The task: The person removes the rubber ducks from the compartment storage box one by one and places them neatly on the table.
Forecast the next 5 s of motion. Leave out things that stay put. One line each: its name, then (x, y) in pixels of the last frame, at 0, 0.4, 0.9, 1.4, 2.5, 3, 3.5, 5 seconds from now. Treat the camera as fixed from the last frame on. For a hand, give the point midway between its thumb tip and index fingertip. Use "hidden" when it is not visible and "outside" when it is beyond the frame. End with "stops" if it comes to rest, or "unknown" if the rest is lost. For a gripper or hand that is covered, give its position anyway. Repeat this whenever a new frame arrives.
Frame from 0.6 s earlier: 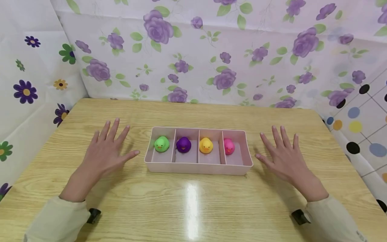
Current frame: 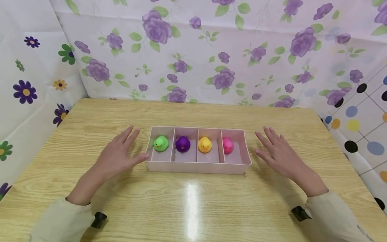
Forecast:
left hand: (143, 141) (154, 146) (158, 142) stops
right hand: (252, 141) (245, 139) (237, 139) (227, 141) (222, 146) (221, 144) (221, 144) (228, 137)

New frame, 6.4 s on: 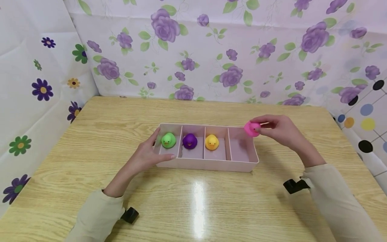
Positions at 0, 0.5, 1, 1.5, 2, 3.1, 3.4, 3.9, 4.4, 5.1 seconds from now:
pink rubber duck: (252, 129) (260, 127) (261, 131) (260, 137) stops
right hand: (249, 126) (256, 124) (257, 128) (256, 132) (255, 135) (259, 132) (256, 132) (251, 131) (240, 133) (227, 132)

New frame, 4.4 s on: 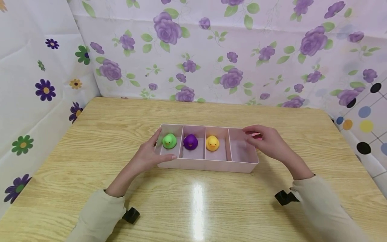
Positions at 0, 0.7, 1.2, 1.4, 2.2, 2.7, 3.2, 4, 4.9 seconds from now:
right hand: (241, 134) (228, 133) (219, 133) (215, 134) (206, 141) stops

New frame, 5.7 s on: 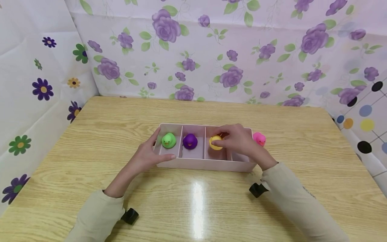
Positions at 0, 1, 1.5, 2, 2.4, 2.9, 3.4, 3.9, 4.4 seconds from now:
yellow rubber duck: (216, 143) (227, 140) (236, 139) (247, 137) (255, 135) (263, 133) (269, 133) (273, 135) (274, 139)
right hand: (209, 140) (222, 138) (230, 137) (240, 134) (247, 132) (256, 129) (263, 129) (267, 131) (268, 135)

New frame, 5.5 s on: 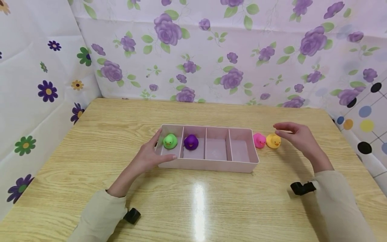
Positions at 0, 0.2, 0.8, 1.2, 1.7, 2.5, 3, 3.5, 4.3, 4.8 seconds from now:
right hand: (270, 128) (269, 126) (255, 126) (244, 129) (227, 131) (208, 133) (198, 134) (187, 136) (183, 144) (183, 143)

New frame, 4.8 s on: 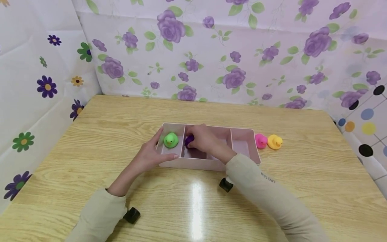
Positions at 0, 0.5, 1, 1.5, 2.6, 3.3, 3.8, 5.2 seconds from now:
purple rubber duck: (190, 141) (190, 141) (190, 141) (192, 142) (209, 136) (226, 138) (239, 138) (274, 135)
right hand: (184, 142) (183, 142) (184, 142) (186, 141) (206, 133) (223, 135) (236, 136) (270, 131)

